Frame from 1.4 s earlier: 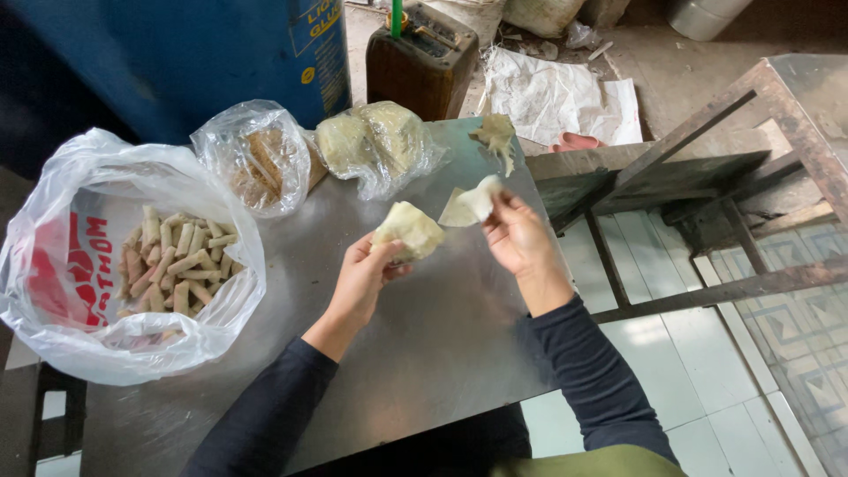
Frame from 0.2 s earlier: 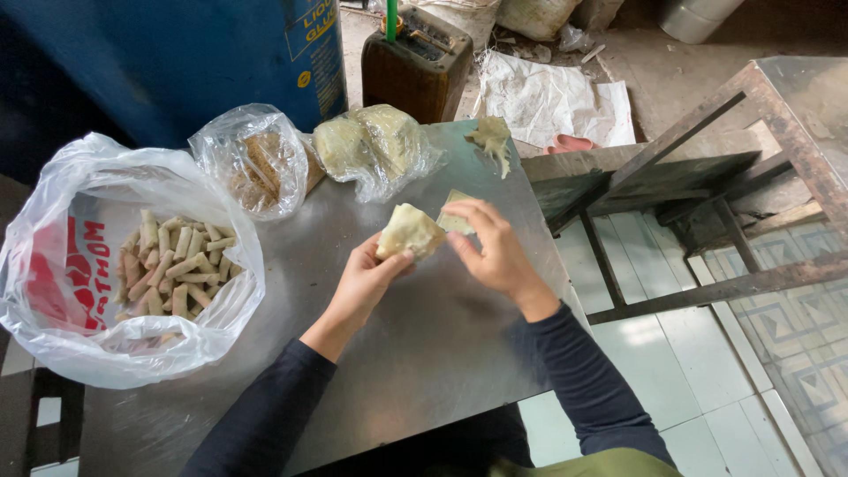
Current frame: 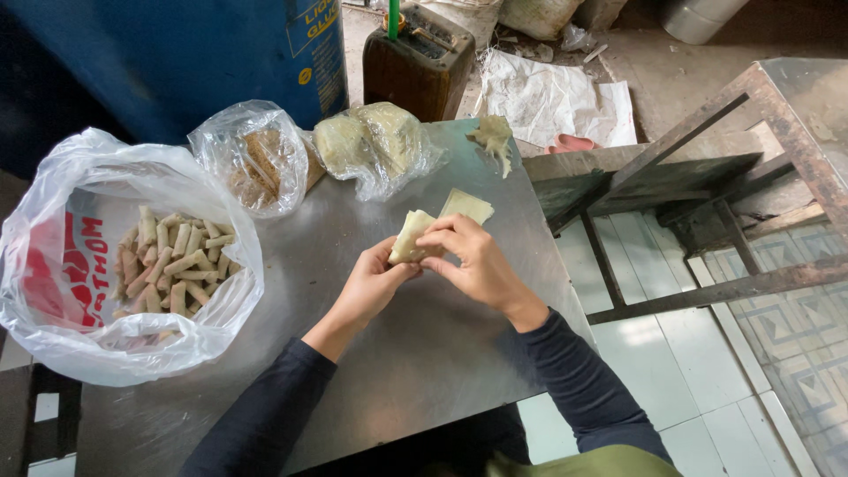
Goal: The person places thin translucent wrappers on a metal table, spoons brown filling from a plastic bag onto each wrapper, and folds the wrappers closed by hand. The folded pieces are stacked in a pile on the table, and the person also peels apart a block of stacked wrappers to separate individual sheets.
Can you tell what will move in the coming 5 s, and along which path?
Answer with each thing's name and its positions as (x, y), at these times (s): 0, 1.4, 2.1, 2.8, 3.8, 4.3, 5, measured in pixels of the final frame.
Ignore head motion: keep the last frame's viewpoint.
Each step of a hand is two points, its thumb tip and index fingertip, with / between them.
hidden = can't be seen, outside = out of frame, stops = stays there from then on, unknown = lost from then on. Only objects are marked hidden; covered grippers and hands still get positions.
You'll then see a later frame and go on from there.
block of stacked wrappers: (415, 237) (413, 247) (409, 246) (380, 227) (364, 222) (366, 223) (371, 223)
thin translucent wrapper: hidden (440, 225) (423, 231) (476, 199) (461, 214) stops
left hand: (416, 263)/(425, 244) (426, 257)/(421, 246) (412, 244)/(414, 242) (374, 225)/(380, 219) (356, 221)/(361, 215) (358, 220)/(364, 213) (366, 222)/(372, 215)
right hand: (426, 263)/(422, 239) (455, 228)/(442, 222) (450, 235)/(439, 220) (493, 187)/(499, 169) (482, 227)/(473, 220) (483, 213)/(478, 201) (463, 224)/(467, 209)

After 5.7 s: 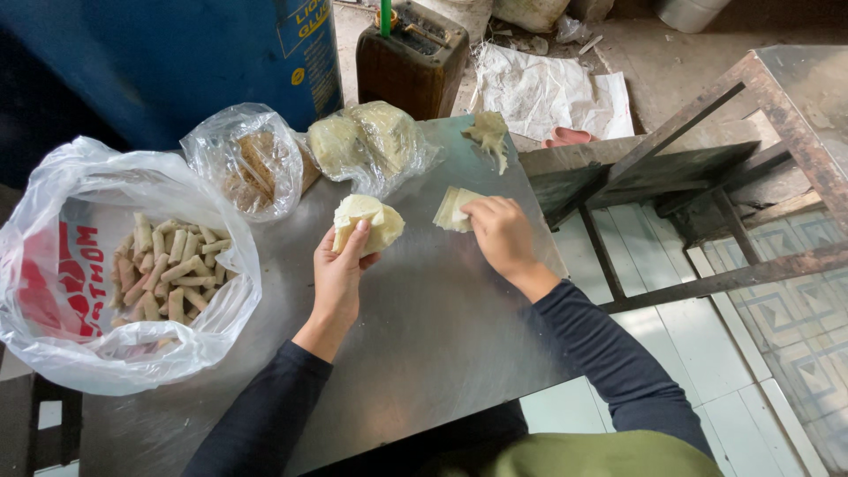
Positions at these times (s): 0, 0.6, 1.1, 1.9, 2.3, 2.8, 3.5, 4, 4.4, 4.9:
block of stacked wrappers: (367, 224) (370, 225) (382, 226) (409, 233) (407, 236) (400, 237) (403, 237) (403, 238) (410, 241) (424, 253)
thin translucent wrapper: hidden hidden hidden (416, 240) (471, 192) (463, 213) (524, 178) (462, 214) stops
left hand: (361, 224)/(367, 216) (365, 224)/(371, 216) (378, 228)/(383, 219) (408, 260)/(421, 231) (395, 238)/(407, 231) (389, 237)/(403, 232) (391, 239)/(405, 232) (392, 243)/(405, 235) (384, 238)/(410, 236) (403, 250)/(430, 252)
right hand: (472, 216)/(466, 209) (464, 227)/(455, 222) (417, 236)/(416, 206) (427, 247)/(420, 239) (491, 178)/(486, 171) (480, 235)/(465, 222) (521, 181)/(519, 175) (476, 231)/(466, 224) (466, 236)/(465, 224) (443, 263)/(439, 256)

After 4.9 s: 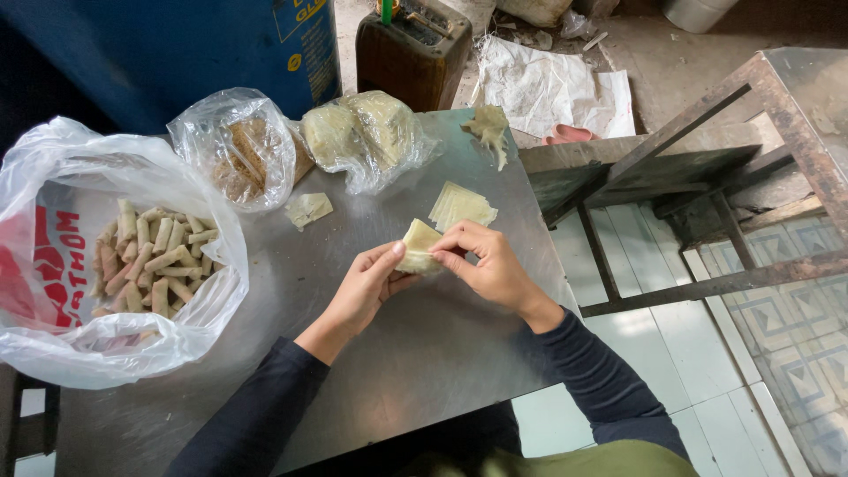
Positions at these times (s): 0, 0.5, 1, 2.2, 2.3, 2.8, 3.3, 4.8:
block of stacked wrappers: (419, 248) (417, 247) (416, 250) (415, 243) (415, 245) (416, 254) (398, 235) (418, 248)
thin translucent wrapper: (421, 252) (422, 253) (454, 225) (467, 211) (467, 211) (467, 211) hidden hidden
thin translucent wrapper: hidden hidden hidden hidden (419, 253) (430, 246) (462, 217) (468, 211)
left hand: (398, 244)/(425, 246) (419, 263)/(426, 247) (408, 251)/(418, 246) (367, 235)/(422, 238) (378, 238)/(422, 240) (411, 256)/(416, 249) (388, 242)/(395, 230) (375, 245)/(423, 238)
right hand: (438, 258)/(434, 251) (439, 254)/(436, 253) (470, 219)/(467, 218) (429, 270)/(427, 251) (433, 260)/(428, 251) (441, 252)/(440, 245) (475, 236)/(471, 231) (436, 268)/(431, 258)

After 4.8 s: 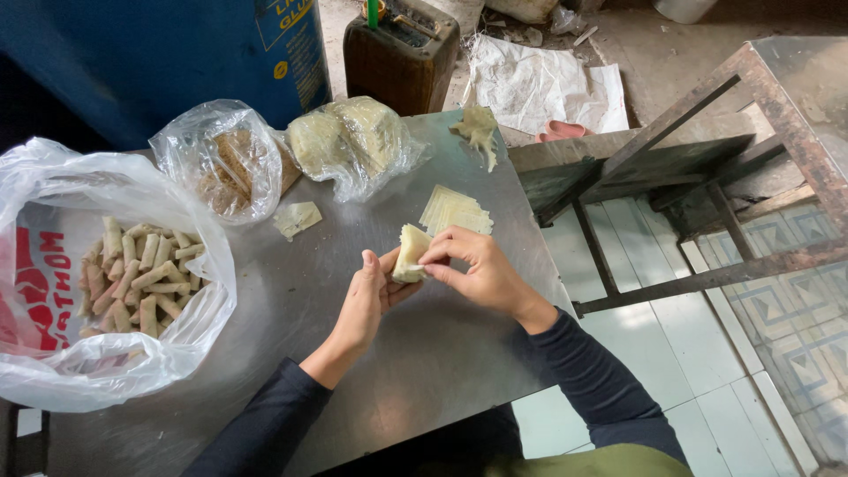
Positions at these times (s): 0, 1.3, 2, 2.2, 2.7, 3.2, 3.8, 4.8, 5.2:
thin translucent wrapper: (415, 264) (458, 228) (460, 221) (460, 221) hidden hidden hidden hidden hidden
left hand: (367, 252)/(416, 242) (391, 255)/(395, 241) (371, 248)/(404, 243) (423, 280)/(421, 252) (407, 269)/(409, 244) (399, 261)/(401, 237) (418, 283)/(416, 245) (407, 270)/(405, 241) (408, 268)/(406, 240)
right hand: (429, 273)/(424, 263) (473, 247)/(466, 244) (451, 267)/(453, 238) (432, 278)/(428, 251) (471, 214)/(470, 210) (479, 253)/(475, 247) (448, 270)/(443, 247) (496, 247)/(498, 234) (496, 242)/(503, 237)

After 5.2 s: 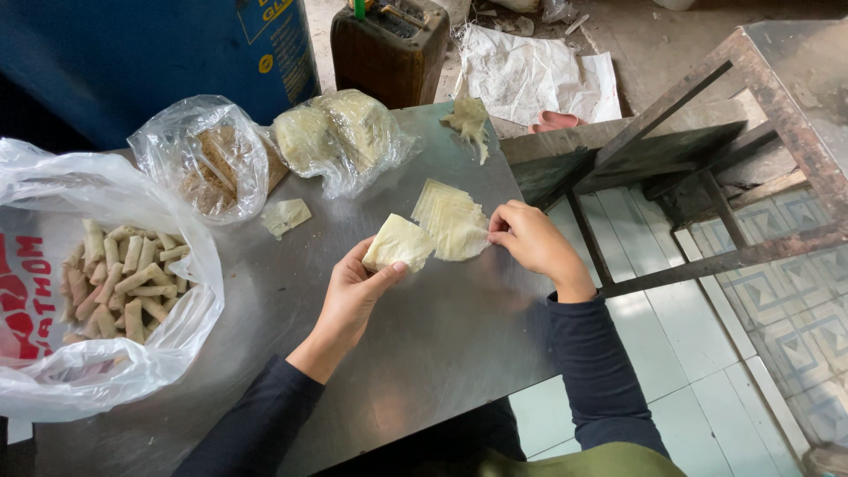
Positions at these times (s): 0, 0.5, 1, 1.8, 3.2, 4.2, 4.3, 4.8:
block of stacked wrappers: (399, 244) (401, 244) (402, 243) (403, 244) (401, 268) (399, 248) (398, 248) (410, 251)
thin translucent wrapper: hidden hidden hidden hidden (415, 251) (459, 231) stops
left hand: (401, 264)/(399, 236) (403, 265)/(401, 236) (406, 265)/(403, 236) (409, 266)/(405, 235) (412, 266)/(408, 259) (387, 248)/(396, 237) (388, 249)/(397, 238) (395, 252)/(408, 240)
right hand: (490, 235)/(497, 230) (491, 229)/(495, 225) (489, 232)/(492, 228) (489, 231)/(488, 228) (426, 266)/(416, 256) (470, 256)/(460, 241) (471, 255)/(460, 240) (457, 267)/(455, 239)

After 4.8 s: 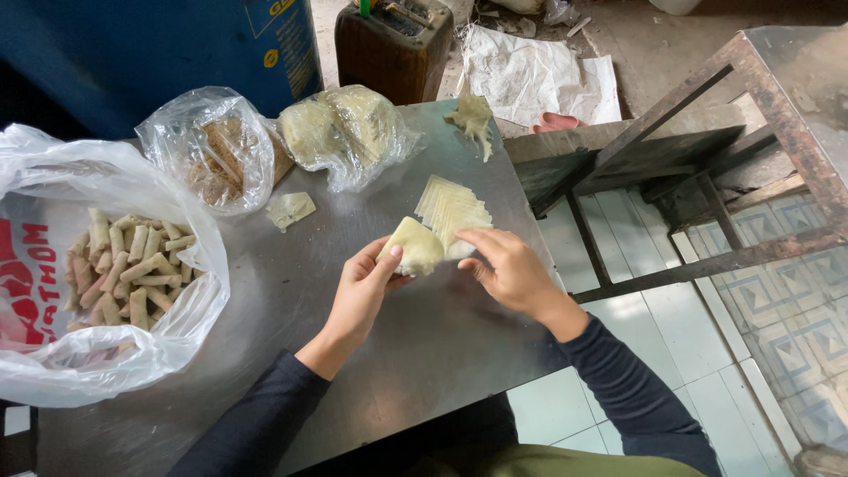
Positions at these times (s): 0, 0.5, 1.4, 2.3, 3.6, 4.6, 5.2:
thin translucent wrapper: hidden (418, 258) (462, 232) (463, 232) (466, 220) hidden hidden
thin translucent wrapper: hidden hidden hidden hidden (433, 254) (466, 224) (464, 223)
left hand: (397, 248)/(411, 237) (420, 272)/(422, 247) (382, 242)/(393, 235) (398, 249)/(404, 236) (420, 256)/(425, 237) (391, 238)/(396, 228) (390, 242)/(412, 230)
right hand: (458, 264)/(457, 236) (440, 266)/(432, 257) (488, 242)/(473, 228) (478, 258)/(462, 248) (440, 248)/(432, 246) (480, 248)/(468, 233) (476, 255)/(464, 233)

